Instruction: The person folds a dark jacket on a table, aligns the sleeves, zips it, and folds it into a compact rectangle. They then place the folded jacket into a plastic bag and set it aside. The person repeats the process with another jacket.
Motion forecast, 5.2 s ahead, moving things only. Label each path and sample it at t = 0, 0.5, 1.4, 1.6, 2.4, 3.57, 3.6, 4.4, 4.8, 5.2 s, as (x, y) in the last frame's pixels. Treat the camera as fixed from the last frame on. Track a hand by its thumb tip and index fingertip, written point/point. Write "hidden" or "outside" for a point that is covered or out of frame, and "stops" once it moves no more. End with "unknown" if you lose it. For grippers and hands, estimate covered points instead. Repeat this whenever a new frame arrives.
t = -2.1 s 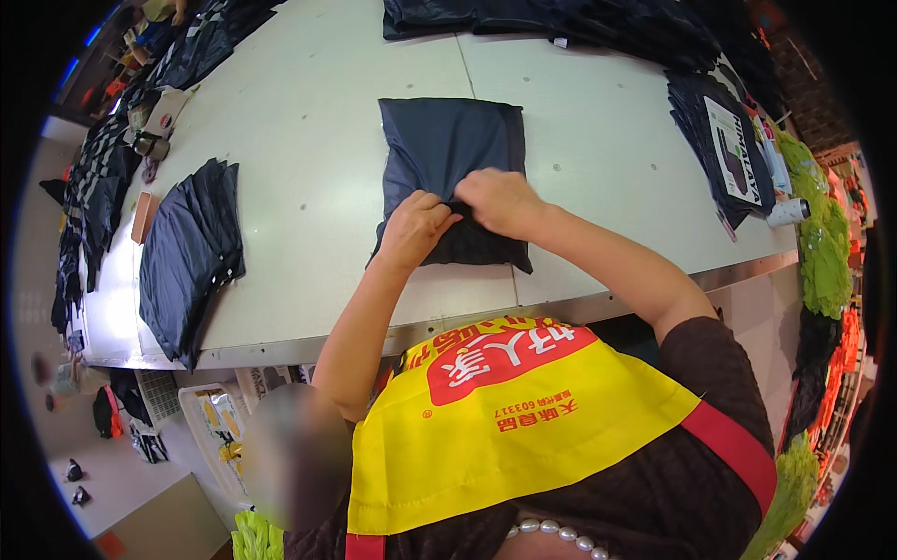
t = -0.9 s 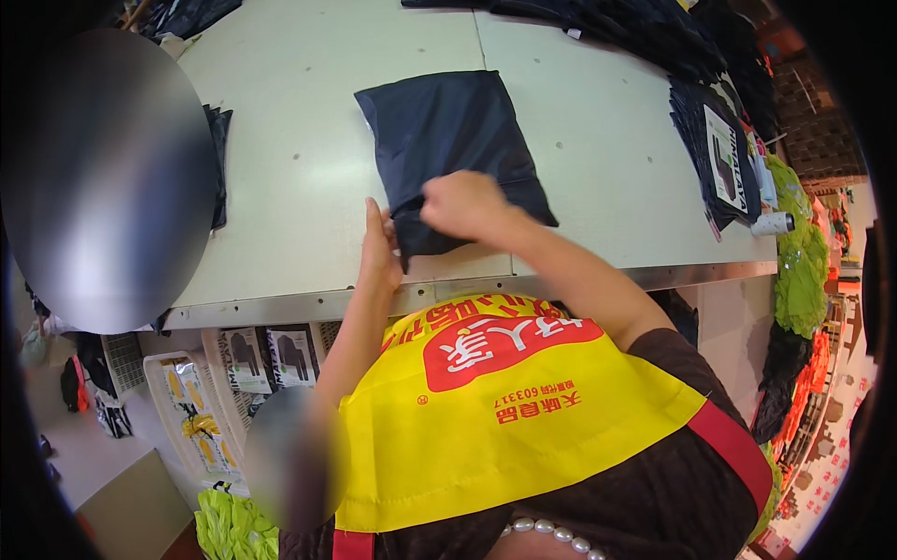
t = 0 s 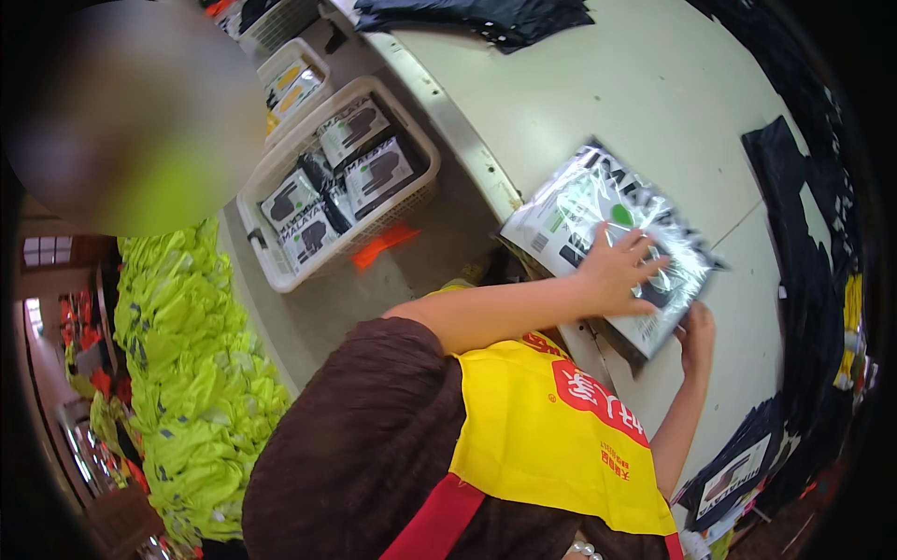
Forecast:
packaged dark jacket in a Himalaya bag: (614, 249) (602, 233) (295, 232) (308, 234) stops
dark navy hooded jacket: hidden hidden hidden hidden (518, 481) (520, 522) (514, 522) (455, 456) (552, 422) (580, 380)
left hand: (655, 319)/(675, 266) (542, 229)/(512, 203) (269, 237)/(267, 241) (345, 277)/(344, 276) (633, 384)/(644, 370) (458, 509)/(484, 500) (466, 504)/(492, 493) (396, 266)/(414, 237) (513, 335)/(533, 323) (524, 283)/(555, 290)
right hand: (698, 311)/(692, 300) (632, 313)/(647, 297) (340, 226)/(350, 207) (482, 318)/(494, 313) (467, 470)/(467, 469) (452, 529)/(479, 522) (461, 532)/(489, 530) (442, 531)/(466, 515) (600, 501)/(609, 486) (670, 453)/(668, 438)

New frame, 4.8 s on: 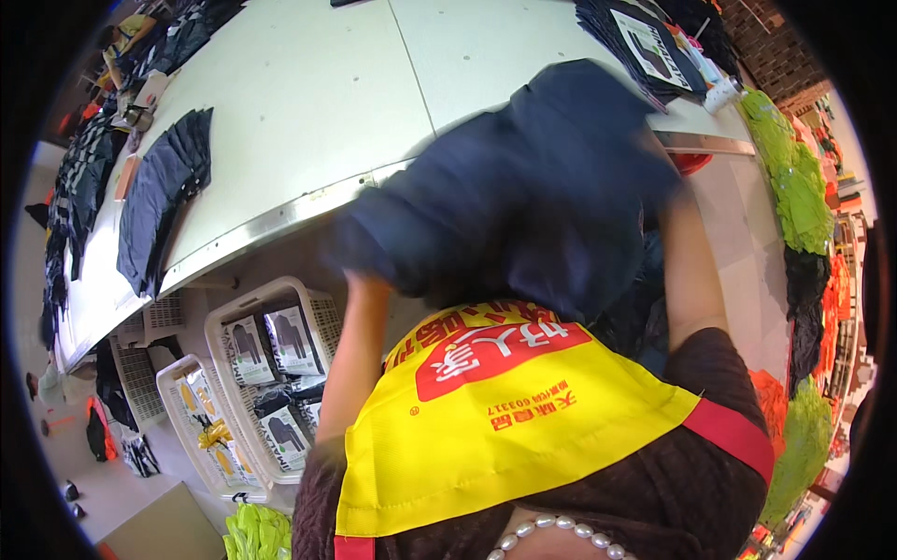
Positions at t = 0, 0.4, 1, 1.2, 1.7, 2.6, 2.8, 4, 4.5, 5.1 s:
dark navy hooded jacket: (512, 203) (455, 164) (388, 245) (396, 251) (348, 250) outside (447, 58) (388, 71) (385, 42) (413, 82)
left hand: (422, 233)/(420, 214) (343, 199)/(366, 177) (306, 285)/(316, 246) (315, 334)/(320, 287) (391, 295)/(388, 275) (198, 14)/(159, 2) (274, 27)/(241, 14) (373, 64)/(366, 51) (402, 50)/(386, 28) (363, 105)/(342, 91)
right hand: (603, 155)/(590, 146) (561, 85)/(549, 88) (490, 214)/(460, 200) (461, 274)/(443, 254) (429, 331)/(403, 289) outside outside (427, 20)/(436, 14) outside (500, 21)/(513, 14)

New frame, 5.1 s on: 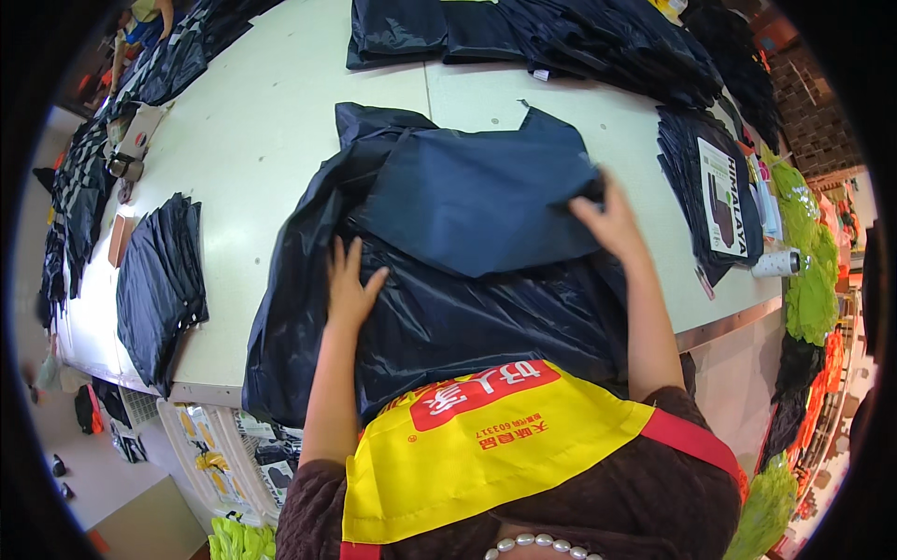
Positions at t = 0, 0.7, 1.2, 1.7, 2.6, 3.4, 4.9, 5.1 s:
dark navy hooded jacket: (448, 273) (441, 308) (438, 311) (453, 310) (440, 296) (467, 289) (448, 292) (448, 290)
left hand: (384, 271)/(358, 241) (433, 321)/(438, 315) (409, 346)/(416, 341) (398, 236)/(392, 194) (443, 326)/(445, 304) (487, 333)/(486, 268) (424, 255)/(440, 230) (426, 231)/(415, 193)
right hand: (580, 201)/(599, 179) (526, 240)/(520, 227) (445, 309)/(432, 278) (547, 296)/(528, 277) (528, 237)/(550, 240) (594, 191)/(594, 180) (449, 262)/(448, 226) (443, 264)/(445, 225)

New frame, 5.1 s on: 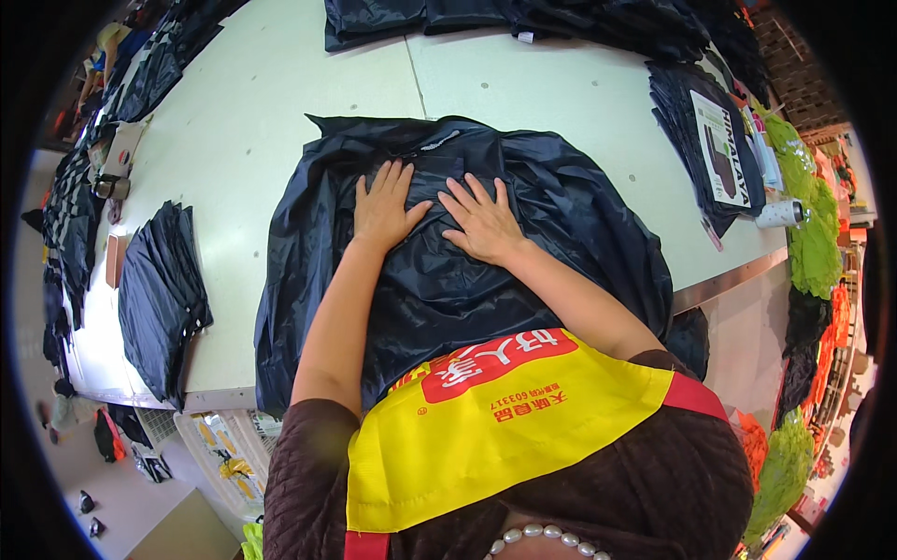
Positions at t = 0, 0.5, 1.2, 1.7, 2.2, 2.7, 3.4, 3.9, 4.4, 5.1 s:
dark navy hooded jacket: (455, 259) (460, 266) (453, 266) (454, 261) (459, 255) (458, 245) (454, 246) (467, 251) (465, 252) (445, 242)
left hand: (427, 201)/(412, 164) (438, 285)/(435, 241) (448, 257)/(444, 238) (446, 239)/(443, 222) (445, 220)/(445, 203) (448, 197)/(449, 185) (449, 196)/(448, 182) (445, 185)/(447, 173) (448, 160)/(448, 158) (446, 168)/(444, 153)
right hand: (448, 233)/(446, 193) (502, 267)/(495, 251) (465, 251)/(456, 230) (465, 225)/(462, 219) (460, 208)/(456, 203) (461, 185)/(465, 181) (560, 223)/(550, 213) (704, 448)/(680, 455) unknown

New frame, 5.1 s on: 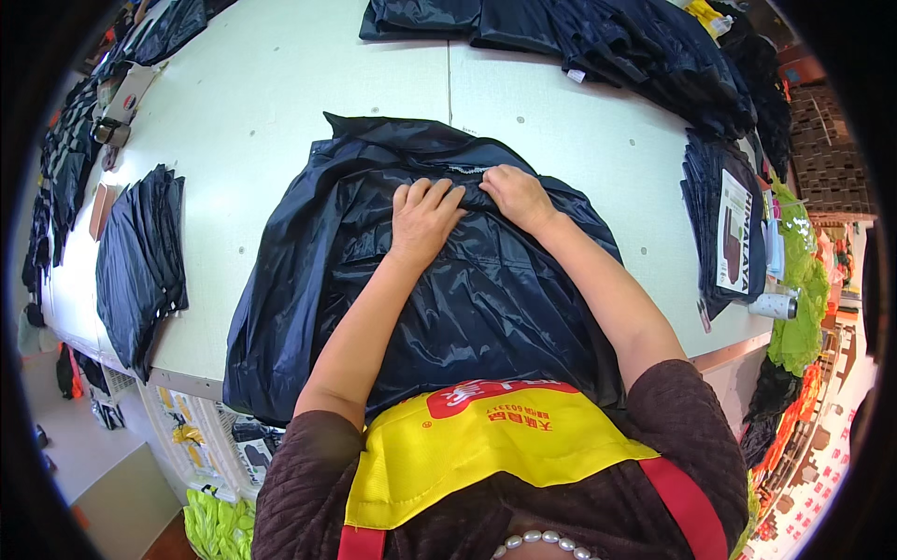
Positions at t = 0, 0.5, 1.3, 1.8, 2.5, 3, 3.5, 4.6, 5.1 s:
dark navy hooded jacket: (442, 280) (428, 270) (426, 260) (422, 266) (432, 249) (431, 245) (450, 249) (473, 252) (488, 259)
left hand: (460, 203)/(462, 186) (458, 191)/(463, 178) (468, 152)/(456, 138) (478, 174)/(459, 141) (473, 159)/(468, 144) (482, 152)/(462, 143) (470, 144)/(442, 126) (530, 159)/(529, 150) (528, 176)/(530, 165)
right hand: (483, 186)/(490, 182) (451, 142)/(451, 139) (465, 132)/(475, 131) (452, 122)/(449, 117) (420, 100)/(420, 98) (431, 105)/(436, 100) (472, 116)/(471, 110) (565, 158)/(553, 162) (581, 182)/(589, 178)

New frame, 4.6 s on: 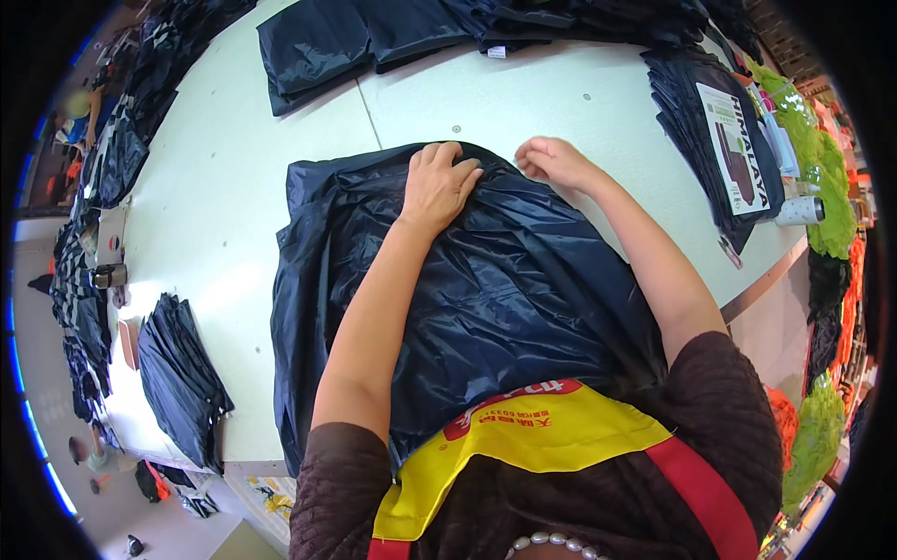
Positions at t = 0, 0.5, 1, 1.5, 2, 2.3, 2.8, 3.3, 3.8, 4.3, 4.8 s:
dark navy hooded jacket: (455, 287) (468, 293) (478, 283) (468, 281) (471, 280) (473, 283) (445, 302) (422, 321) (415, 321) (416, 326) (411, 328)
small thread snips: (730, 252) (730, 252) (730, 252) (730, 252) (730, 252) (723, 238) (717, 263) (305, 236) (319, 246) (309, 251) (282, 260)
left hand: (478, 171)/(474, 161) (478, 193)/(476, 181) (496, 163)/(497, 154) (507, 147)/(499, 148) (298, 208)/(276, 202) (319, 235)/(307, 245) (336, 250)/(328, 247) (341, 234)/(339, 237) (321, 230)/(328, 225) stops
right hand: (516, 150)/(509, 157) (539, 173)/(547, 164) (521, 165)/(525, 167) (528, 150)/(525, 151) (573, 146)/(580, 127) (724, 247)/(729, 230) (717, 243)/(714, 243) (337, 222)/(369, 208) (351, 242)/(357, 230) (352, 245)/(360, 230) (330, 221)/(347, 209)

